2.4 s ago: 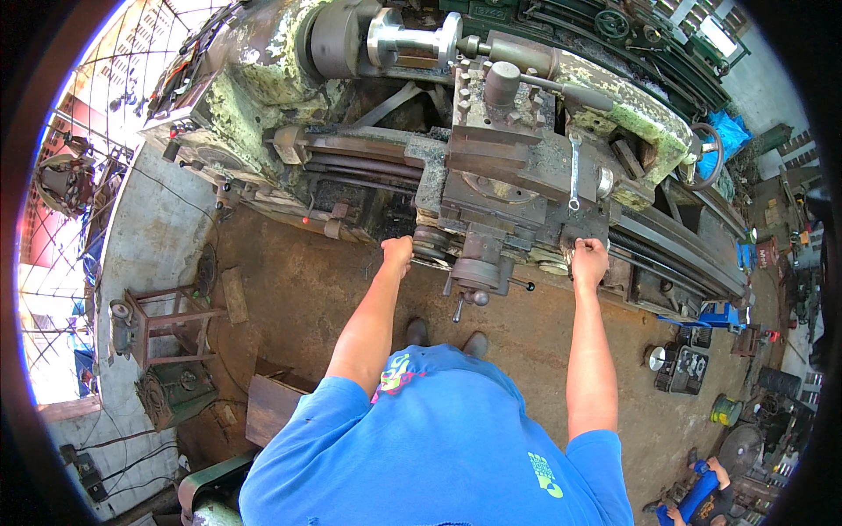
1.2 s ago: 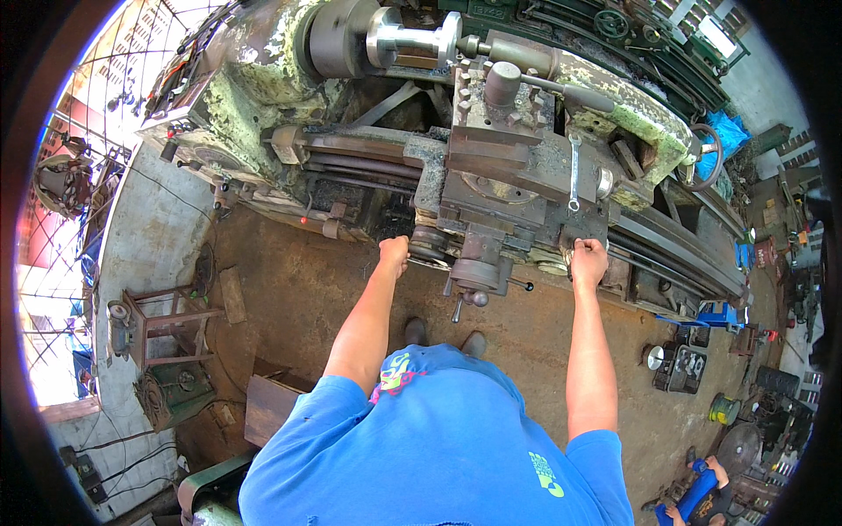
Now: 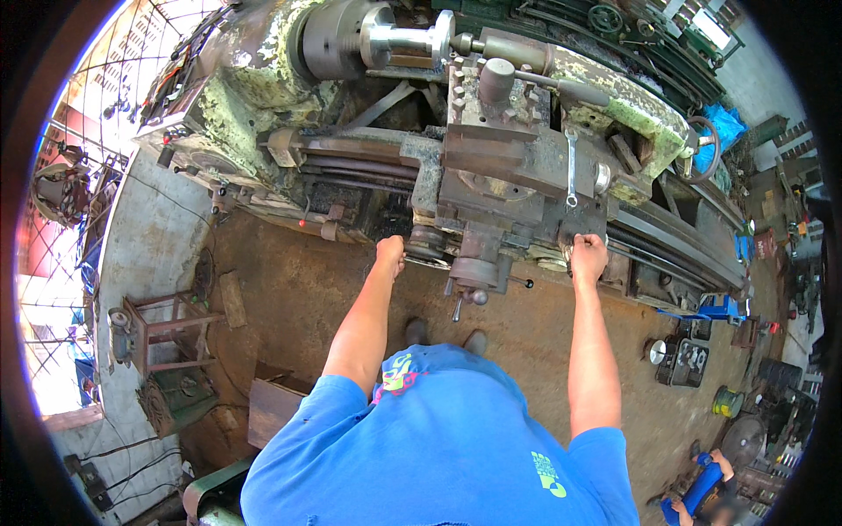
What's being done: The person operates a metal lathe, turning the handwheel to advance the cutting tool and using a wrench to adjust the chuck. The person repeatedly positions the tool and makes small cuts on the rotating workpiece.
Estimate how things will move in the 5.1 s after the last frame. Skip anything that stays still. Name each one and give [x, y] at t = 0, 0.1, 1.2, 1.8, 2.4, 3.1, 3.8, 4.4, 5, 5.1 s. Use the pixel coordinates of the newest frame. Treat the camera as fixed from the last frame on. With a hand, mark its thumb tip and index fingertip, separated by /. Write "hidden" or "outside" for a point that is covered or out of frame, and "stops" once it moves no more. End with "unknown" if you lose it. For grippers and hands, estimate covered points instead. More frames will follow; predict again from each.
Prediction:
left hand: [400, 239]/[401, 246] [400, 238]/[399, 245] [416, 245]/[382, 254] [414, 242]/[397, 248] [326, 362]/[327, 364] [413, 244]/[385, 255] [410, 245]/[395, 253] stops
right hand: [579, 235]/[581, 241] [579, 235]/[581, 241] [585, 240]/[586, 246] [580, 242]/[582, 247] [586, 245]/[584, 247] [532, 282]/[527, 284] [536, 285]/[530, 287] [563, 289]/[555, 290] [585, 254]/[585, 254] [582, 254]/[582, 253]

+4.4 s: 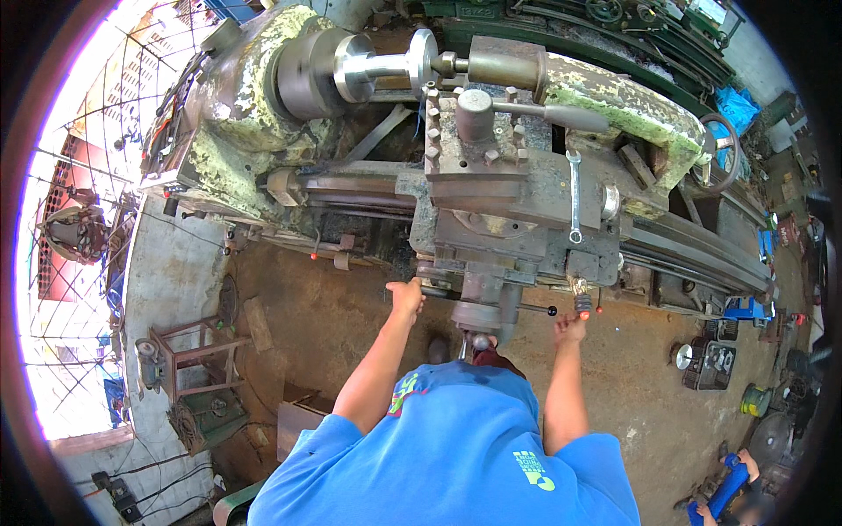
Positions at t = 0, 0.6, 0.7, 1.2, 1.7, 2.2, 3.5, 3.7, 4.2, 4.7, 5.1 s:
left hand: [417, 278]/[407, 285] [417, 277]/[402, 284] [416, 278]/[401, 284] [370, 310]/[372, 314] [410, 278]/[414, 289] [410, 278]/[412, 288] [470, 326]/[474, 320] [476, 322]/[475, 317] [436, 310]/[430, 309] [395, 276]/[401, 286] [422, 280]/[422, 290]
right hand: [580, 310]/[571, 311] [596, 281]/[597, 281] [594, 281]/[594, 280] [595, 281]/[594, 281] [595, 281]/[594, 281] [594, 281]/[593, 281] [516, 315]/[530, 300] [479, 327]/[508, 306] [470, 317]/[502, 299] [502, 325]/[485, 311] [519, 315]/[500, 310]

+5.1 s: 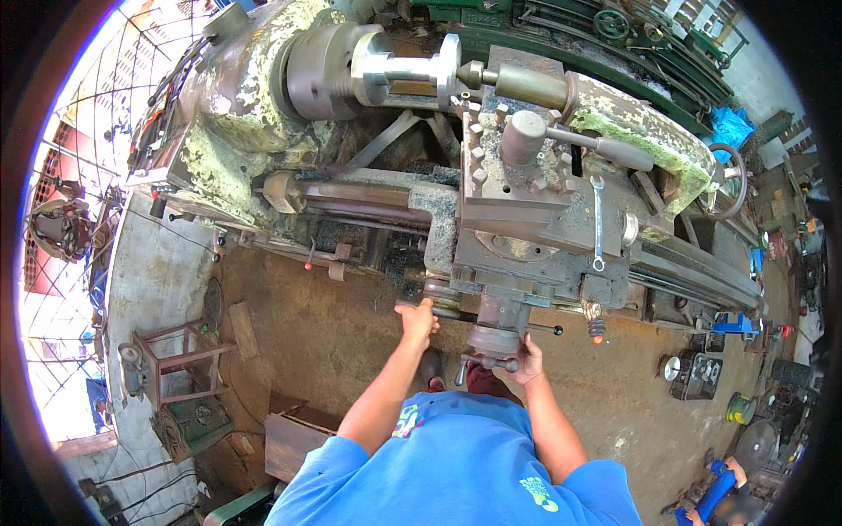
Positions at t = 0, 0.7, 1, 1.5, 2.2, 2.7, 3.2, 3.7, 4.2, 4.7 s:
left hand: [428, 297]/[426, 307] [413, 297]/[411, 304] [407, 297]/[408, 303] [428, 297]/[400, 301] [424, 294]/[398, 298] [424, 293]/[407, 297] [424, 293]/[408, 298] [423, 293]/[405, 297] [422, 293]/[407, 297] [419, 292]/[415, 301]
right hand: [526, 335]/[506, 330] [555, 323]/[547, 332] [545, 324]/[540, 335] [589, 327]/[591, 328] [603, 286]/[605, 291] stops

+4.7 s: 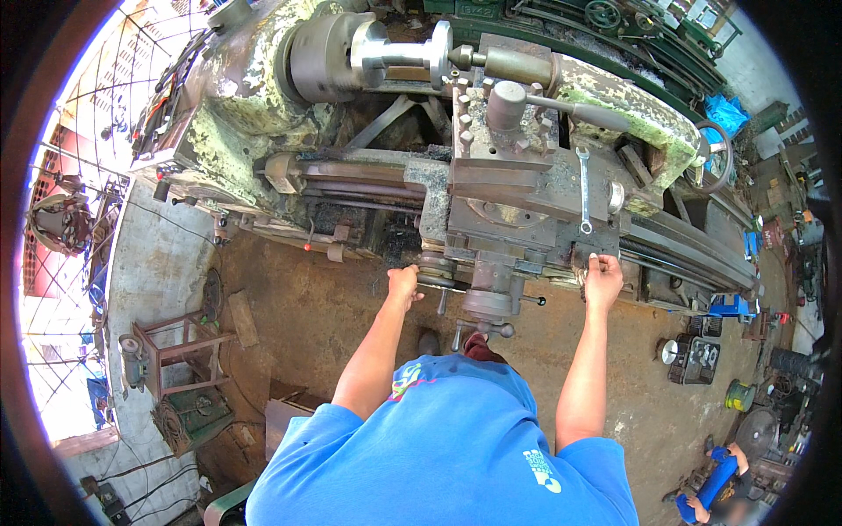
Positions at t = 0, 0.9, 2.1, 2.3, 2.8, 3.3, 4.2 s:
left hand: [416, 267]/[412, 276] [415, 267]/[414, 276] [408, 304]/[393, 292] [375, 332]/[367, 321] [445, 502]/[469, 487] [507, 423]/[493, 392] [429, 308]/[400, 287]
right hand: [594, 256]/[596, 261] [594, 256]/[596, 261] [601, 255]/[601, 259] [601, 254]/[602, 258] [582, 250]/[585, 253] [575, 250]/[579, 253] [592, 250]/[596, 253]

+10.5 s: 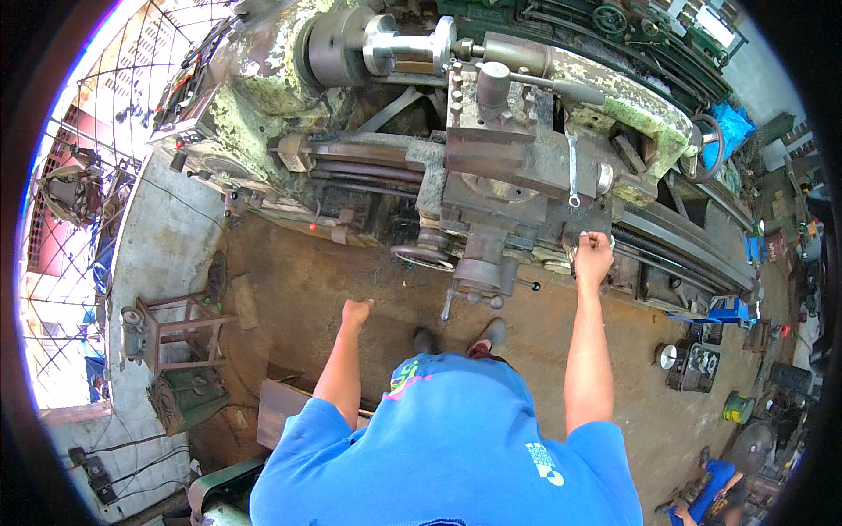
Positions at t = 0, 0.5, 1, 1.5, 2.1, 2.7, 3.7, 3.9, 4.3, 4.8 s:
left hand: [373, 299]/[363, 302] [421, 238]/[417, 248] [393, 255]/[397, 257] [350, 359]/[341, 354] [421, 239]/[390, 255] [414, 246]/[404, 254] stops
right hand: [585, 233]/[587, 237] [585, 235]/[588, 238] [586, 235]/[588, 238] [592, 235]/[594, 239] [591, 238]/[592, 241] [587, 241]/[588, 244] [589, 240]/[589, 244] [600, 246]/[598, 250] [545, 286]/[537, 289] [550, 286]/[535, 287]

